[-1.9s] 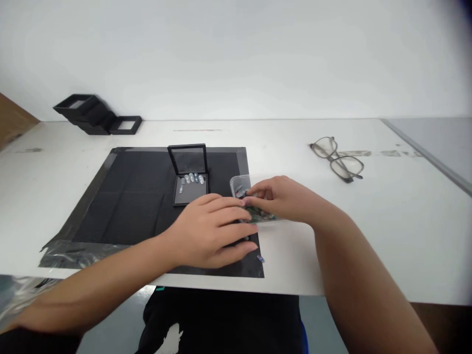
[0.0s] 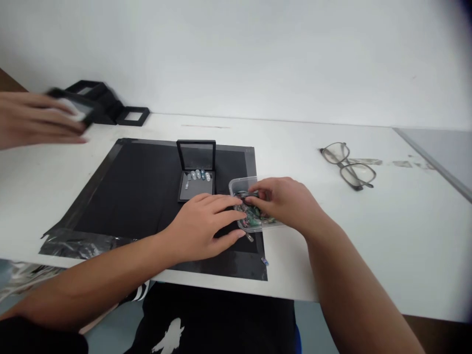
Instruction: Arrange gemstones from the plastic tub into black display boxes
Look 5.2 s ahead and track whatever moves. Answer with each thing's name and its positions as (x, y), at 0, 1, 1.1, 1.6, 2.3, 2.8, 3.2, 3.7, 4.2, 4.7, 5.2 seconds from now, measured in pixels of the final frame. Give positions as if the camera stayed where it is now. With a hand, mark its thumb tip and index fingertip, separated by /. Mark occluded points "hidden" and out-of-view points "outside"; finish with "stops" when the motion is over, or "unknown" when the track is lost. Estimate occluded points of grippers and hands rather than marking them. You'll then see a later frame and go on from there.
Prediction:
silver rhinestone nail gem: hidden (255, 193) (253, 205) (243, 231) (232, 231) (218, 189) (200, 191) (199, 191) (200, 194) (197, 192) (195, 191)
left hand: (242, 232)/(246, 217) (245, 233)/(247, 217) (246, 231)/(243, 215) (254, 260)/(251, 216) (247, 247)/(226, 230) (215, 192)/(211, 198) (200, 191)/(191, 202) (197, 190)/(194, 197) (199, 196)/(198, 184) (202, 199)/(199, 190) (179, 179)/(185, 168)
right hand: (249, 198)/(250, 198) (254, 190)/(258, 204) (253, 202)/(254, 214) (245, 234)/(248, 240) (238, 229)/(238, 231) (245, 193)/(242, 193) (246, 193)/(243, 194) (239, 201)/(237, 201) (238, 203)/(234, 204) (237, 205)/(233, 207) (208, 181)/(211, 175)

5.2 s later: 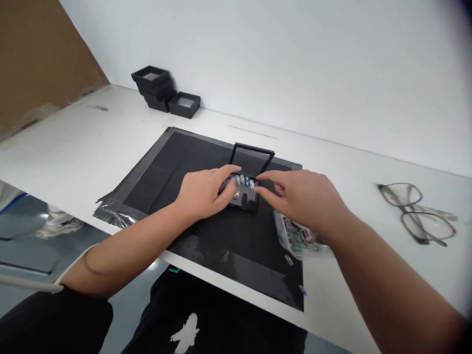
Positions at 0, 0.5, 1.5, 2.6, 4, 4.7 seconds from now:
clear plastic tub of nail gems: (299, 232) (299, 232) (299, 232) (298, 225) (294, 224) (291, 225)
blue nail gem: (247, 182) (248, 182) (331, 208) hidden hidden hidden
left hand: (234, 181)/(237, 170) (230, 184)/(237, 180) (237, 199)/(252, 193) (276, 253)/(304, 246) (274, 251)/(299, 249) (274, 250)/(299, 251)
right hand: (259, 189)/(259, 183) (250, 184)/(249, 179) (339, 210)/(330, 206) (304, 219)/(298, 221) (312, 232)/(301, 238) (293, 216)/(292, 221)

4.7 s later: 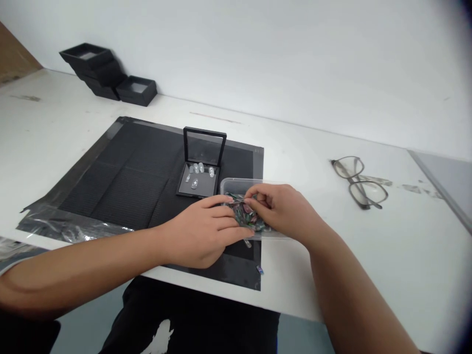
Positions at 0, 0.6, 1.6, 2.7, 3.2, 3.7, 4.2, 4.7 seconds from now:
clear plastic tub of nail gems: (251, 208) (264, 202) stops
gray glitter nail gem: hidden (256, 200) (214, 217) (227, 217) (212, 144) (205, 169) stops
left hand: (227, 236)/(251, 234) (245, 235)/(259, 192) (215, 225)/(207, 225) (224, 224)/(222, 225) (202, 221)/(222, 225) (225, 278)/(236, 262) (224, 269)/(233, 259) (224, 261)/(234, 256)
right hand: (249, 200)/(249, 205) (263, 206)/(260, 215) (278, 186)/(281, 187) (230, 227)/(224, 204) (216, 152)/(212, 142) (210, 172)/(214, 171) (216, 174)/(214, 162) (222, 174)/(221, 167)

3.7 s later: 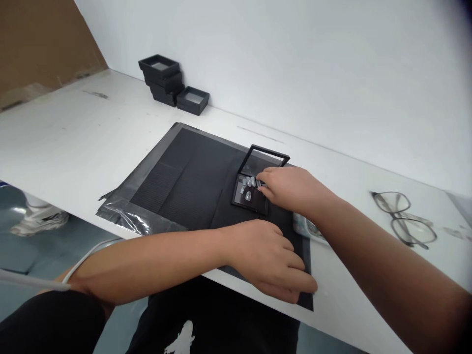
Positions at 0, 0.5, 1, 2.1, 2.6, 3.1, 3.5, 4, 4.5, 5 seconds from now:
white and silver nail gem: (265, 187) (265, 187) (272, 189) (280, 190) (314, 208) (300, 205) (300, 203) (277, 184) (265, 188) (264, 188)
left hand: (305, 295)/(308, 281) (303, 286)/(303, 277) (298, 278)/(301, 274) (301, 242)/(312, 242) (305, 217)/(318, 218) (295, 210)/(298, 211) (298, 217)/(295, 214) (275, 175)/(290, 163) (268, 170)/(272, 155) (267, 171)/(275, 158)
right hand: (262, 186)/(263, 185) (269, 189)/(264, 177) (276, 190)/(269, 183) (283, 191)/(282, 193) (312, 207)/(310, 206) (299, 228)/(292, 203) (293, 219)/(290, 198) (278, 192)/(276, 182) (266, 192)/(265, 186) (266, 190)/(262, 189)

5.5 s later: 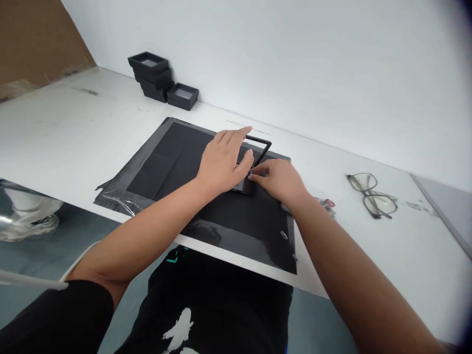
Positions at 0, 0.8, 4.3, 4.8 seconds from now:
left hand: (249, 151)/(249, 129) (246, 146)/(237, 127) unknown
right hand: (250, 176)/(250, 173) (236, 184)/(235, 182) (337, 177)/(321, 172) (320, 181)/(311, 187)

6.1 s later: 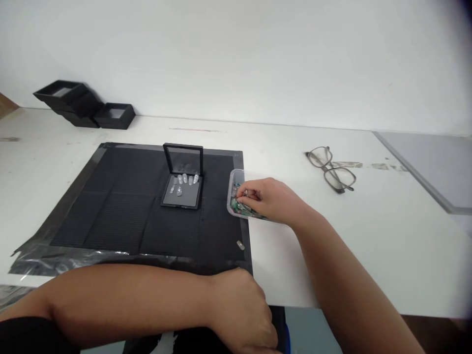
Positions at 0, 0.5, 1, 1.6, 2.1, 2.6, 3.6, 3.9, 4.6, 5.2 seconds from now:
translucent pink nail gem: hidden hidden hidden (253, 191) (265, 203) (245, 201) (233, 212) (244, 239) (235, 241) (223, 253)
left hand: outside/(248, 340) outside/(247, 340) outside/(247, 341) outside/(248, 342) outside/(249, 341) (303, 352)/(246, 323) (225, 215)/(232, 213) (240, 245)/(240, 241) (229, 256)/(221, 256) (216, 282)/(219, 275)
right hand: (242, 199)/(241, 202) (245, 208)/(240, 207) (246, 207)/(241, 205) (256, 192)/(255, 193) (261, 203)/(260, 197) (246, 205)/(246, 202) (237, 220)/(236, 215) (243, 254)/(238, 237) (235, 257)/(221, 242) (236, 268)/(214, 244)

